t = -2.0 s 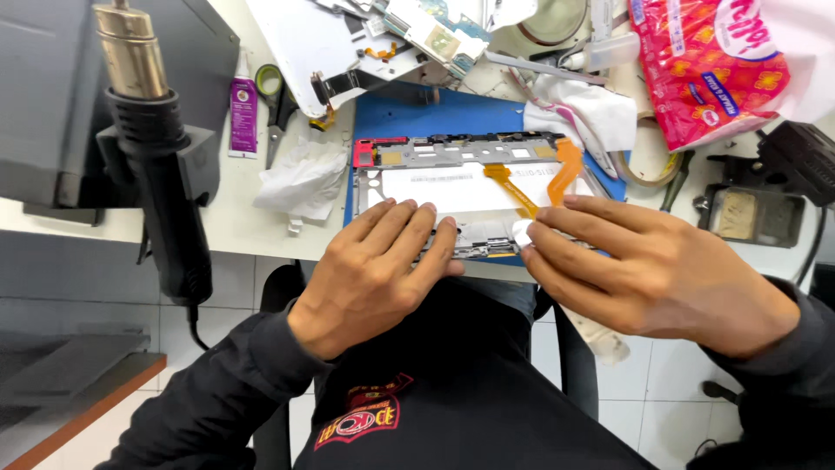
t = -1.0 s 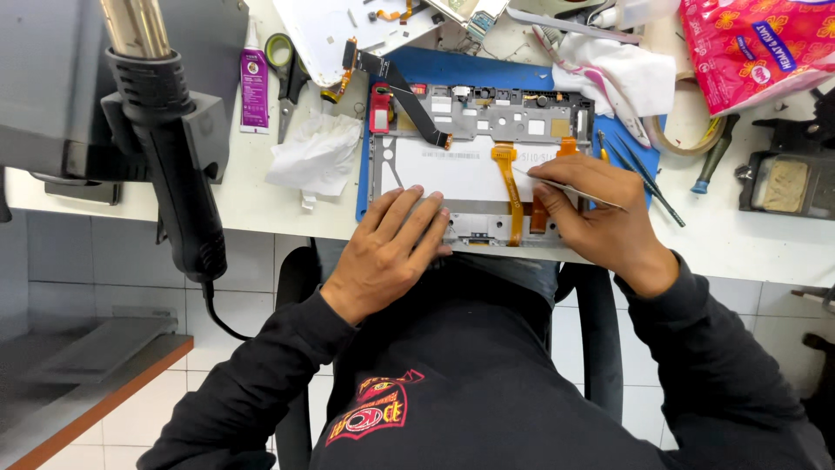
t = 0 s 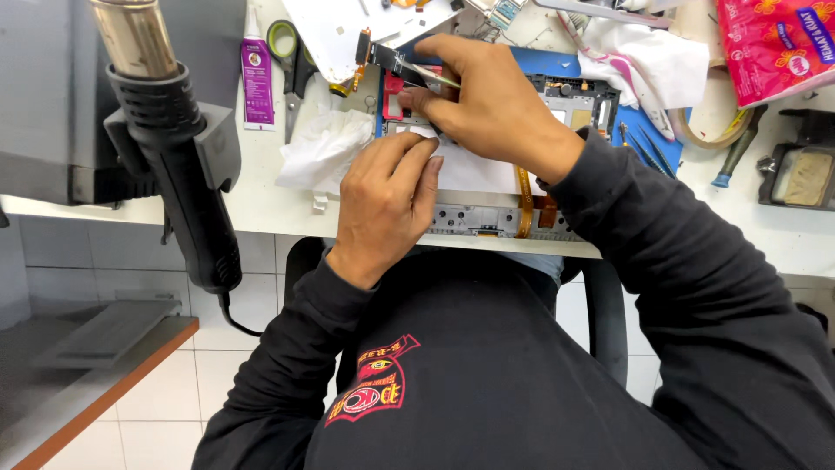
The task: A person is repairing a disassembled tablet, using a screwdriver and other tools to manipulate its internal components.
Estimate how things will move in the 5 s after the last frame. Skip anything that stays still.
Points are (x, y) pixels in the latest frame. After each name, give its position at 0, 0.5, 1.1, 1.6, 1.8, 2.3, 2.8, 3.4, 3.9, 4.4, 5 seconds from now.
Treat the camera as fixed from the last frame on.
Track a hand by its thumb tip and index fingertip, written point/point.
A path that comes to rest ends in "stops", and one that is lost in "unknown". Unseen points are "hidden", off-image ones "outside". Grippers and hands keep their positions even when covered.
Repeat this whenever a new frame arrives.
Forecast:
flat metal pry tool: (428, 74) (540, 157) (593, 147) (580, 135) (574, 132) (570, 133) (647, 121) (595, 127) (506, 116) (506, 41) (489, 89)
black ribbon flex cable: (402, 68) (500, 93) (549, 57) (549, 55) (545, 55) (539, 65) (561, 140) (529, 107) (436, 30) outside outside
left hand: (434, 157)/(434, 144) (379, 151)/(432, 122) (486, 150)/(487, 107) (487, 146)/(481, 97) (486, 147)/(481, 101) (497, 158)/(488, 109) (489, 178)/(503, 143) (476, 173)/(486, 158) (423, 145)/(399, 94) (478, 200)/(480, 166) (474, 209)/(478, 183)
right hand: (400, 97)/(411, 61) (520, 110)/(500, 116) (564, 92)/(560, 82) (529, 138)/(516, 147) (525, 130)/(516, 136) (529, 133)/(526, 139) (588, 117)/(581, 114) (546, 126)/(534, 118) (460, 118)/(458, 128) (454, 53)/(446, 34) (483, 87)/(473, 79)

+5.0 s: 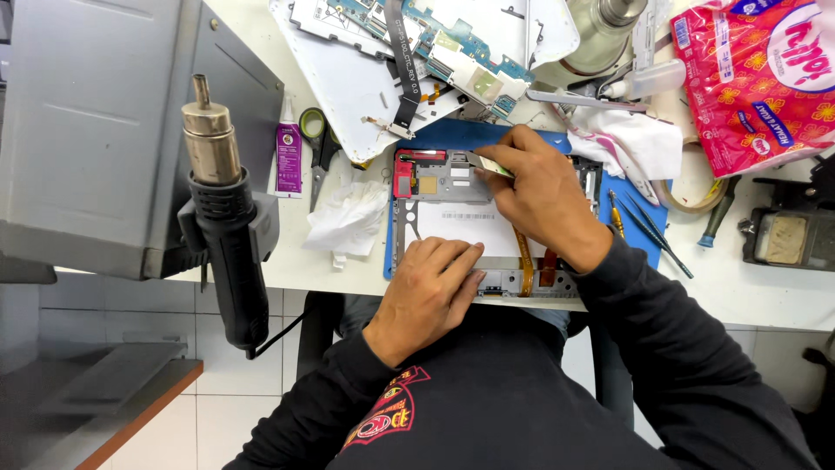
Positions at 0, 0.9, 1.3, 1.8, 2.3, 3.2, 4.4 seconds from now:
flat metal pry tool: (493, 166) (541, 139) (541, 155) (522, 209) (516, 215) (496, 233) (519, 142)
left hand: (481, 272)/(485, 249) (477, 274)/(482, 249) (480, 272)/(484, 246) (487, 267)/(484, 238) (485, 268)/(482, 239) (484, 268)/(481, 240) (491, 273)/(482, 229)
right hand: (488, 164)/(479, 157) (515, 133)/(495, 145) (506, 162)/(502, 147) (493, 184)/(481, 184) (487, 188)/(479, 183) (478, 191)/(470, 191) (483, 145)/(483, 157)

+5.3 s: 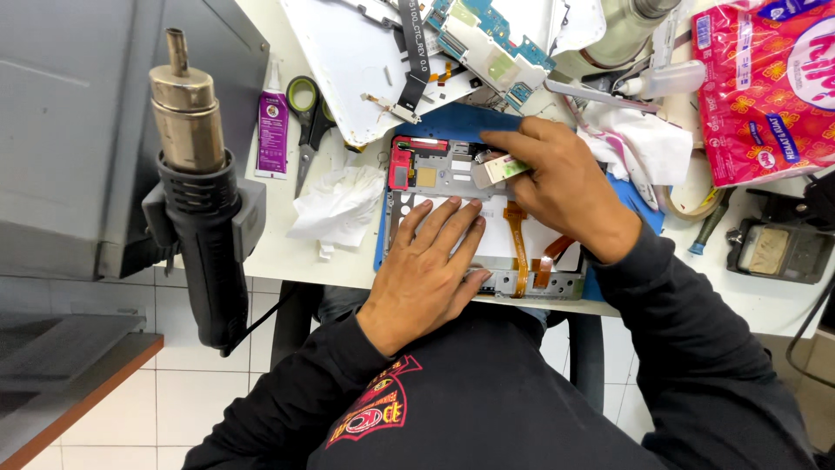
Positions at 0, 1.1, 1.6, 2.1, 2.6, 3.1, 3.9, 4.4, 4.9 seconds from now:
flat metal pry tool: (504, 168) (557, 176) (561, 254) (490, 262) (488, 263) (487, 262) (481, 261) (491, 267) (482, 274)
left hand: (487, 271)/(483, 221) (468, 248)/(467, 221) (418, 183)/(385, 160) (402, 180)/(387, 169) (390, 182)/(384, 171) (398, 177)/(380, 167) (404, 156)/(382, 162) (422, 171)/(397, 168) (413, 168)/(400, 160)
right hand: (504, 156)/(486, 140) (544, 150)/(525, 142) (539, 231)/(514, 219) (486, 235)/(476, 219) (488, 236)/(477, 221) (491, 236)/(477, 222) (488, 237)/(476, 223) (507, 247)/(483, 226) (486, 249)/(477, 228)

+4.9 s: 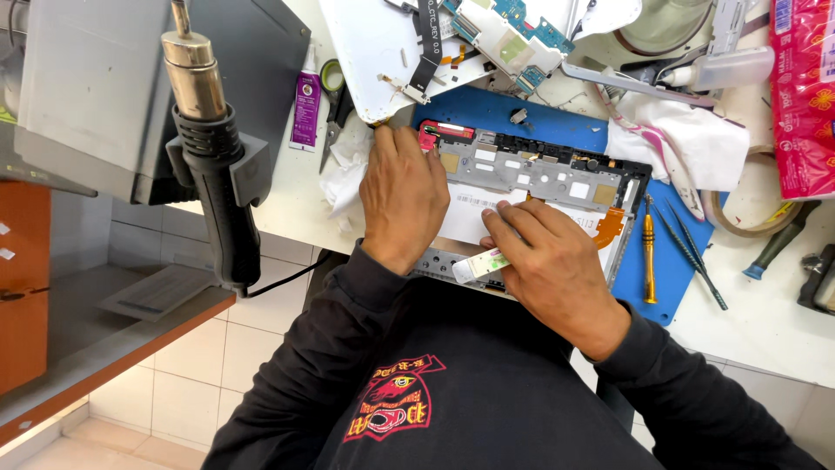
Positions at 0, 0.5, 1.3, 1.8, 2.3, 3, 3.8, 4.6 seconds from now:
flat metal pry tool: (484, 264) (481, 264) (485, 265) (490, 259) (500, 253) (542, 206) (577, 187) (516, 108)
red speaker module: (433, 134) (433, 135) (445, 141) (444, 138) (439, 149) (466, 185) (494, 216) (448, 110)
left hand: (428, 152)/(417, 144) (427, 152)/(416, 142) (444, 161)/(439, 140) (442, 158)/(437, 138) (418, 152)/(434, 141) (447, 178)/(471, 169) (460, 205)/(470, 219) (412, 148)/(436, 151)
right hand: (491, 238)/(485, 216) (488, 239)/(484, 216) (502, 243)/(489, 217) (503, 238)/(494, 217) (516, 236)/(496, 217) (518, 182)/(506, 167) (530, 173)/(520, 183) (461, 126)/(460, 133)

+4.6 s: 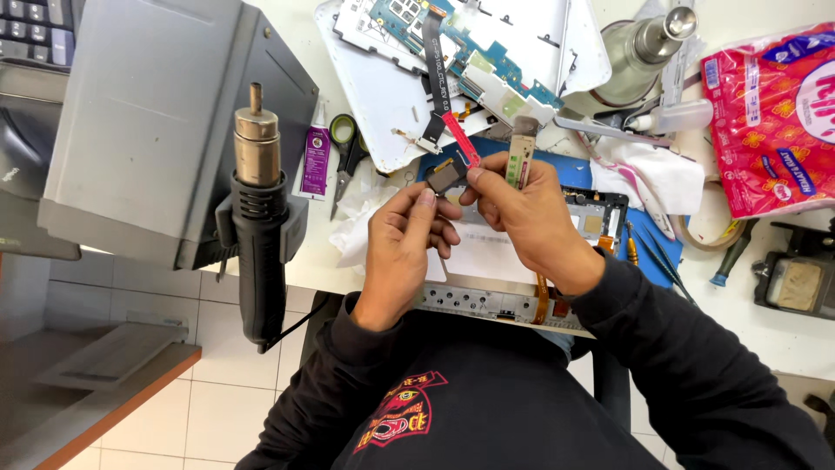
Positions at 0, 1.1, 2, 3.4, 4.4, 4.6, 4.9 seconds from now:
flat metal pry tool: (521, 154) (666, 207) (601, 203) (632, 199) (633, 146) (636, 169) (638, 155)
red speaker module: (455, 157) (421, 104) stops
left hand: (428, 193)/(448, 194) (527, 231)/(533, 214) (526, 244)/(528, 225) stops
right hand: (471, 172)/(469, 177) (643, 196)/(615, 193) (580, 200)/(594, 179) (599, 189)/(602, 192) (597, 167)/(589, 171) (600, 183)/(596, 184) (602, 171)/(598, 182)

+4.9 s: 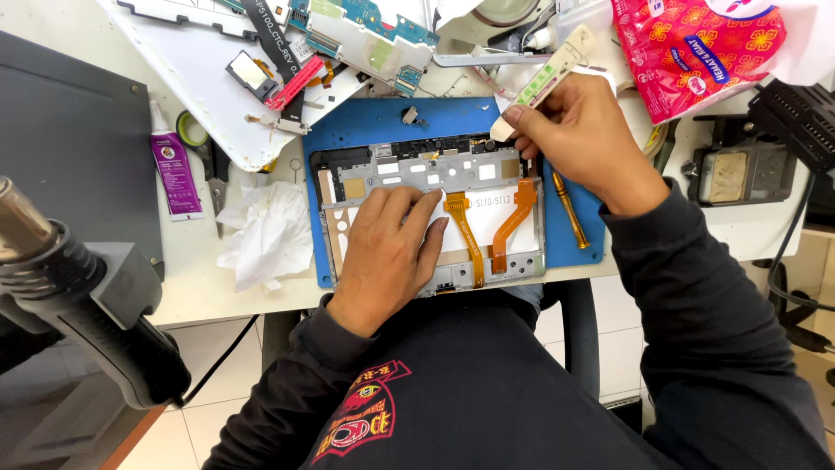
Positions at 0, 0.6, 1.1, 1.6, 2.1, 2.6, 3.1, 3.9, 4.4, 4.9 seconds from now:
flat metal pry tool: (541, 84) (536, 124) (551, 136) (542, 157) (546, 153) (557, 122) (561, 127) (527, 158) (547, 88) (540, 95)
left hand: (443, 217)/(439, 193) (443, 217)/(441, 194) (442, 215)/(439, 191) (442, 215)/(438, 191) (442, 215)/(439, 191) (443, 216)/(440, 192) (443, 215)/(439, 191) (443, 216)/(439, 192) (442, 220)/(436, 195) (461, 192)/(460, 173)
right hand: (509, 111)/(507, 123) (504, 129)/(499, 131) (509, 138)/(507, 138) (506, 152)/(505, 154) (506, 149)/(507, 151) (515, 130)/(513, 133) (514, 133)/(512, 133) (505, 142)/(499, 145) (507, 115)/(507, 125) (503, 122)/(499, 129)

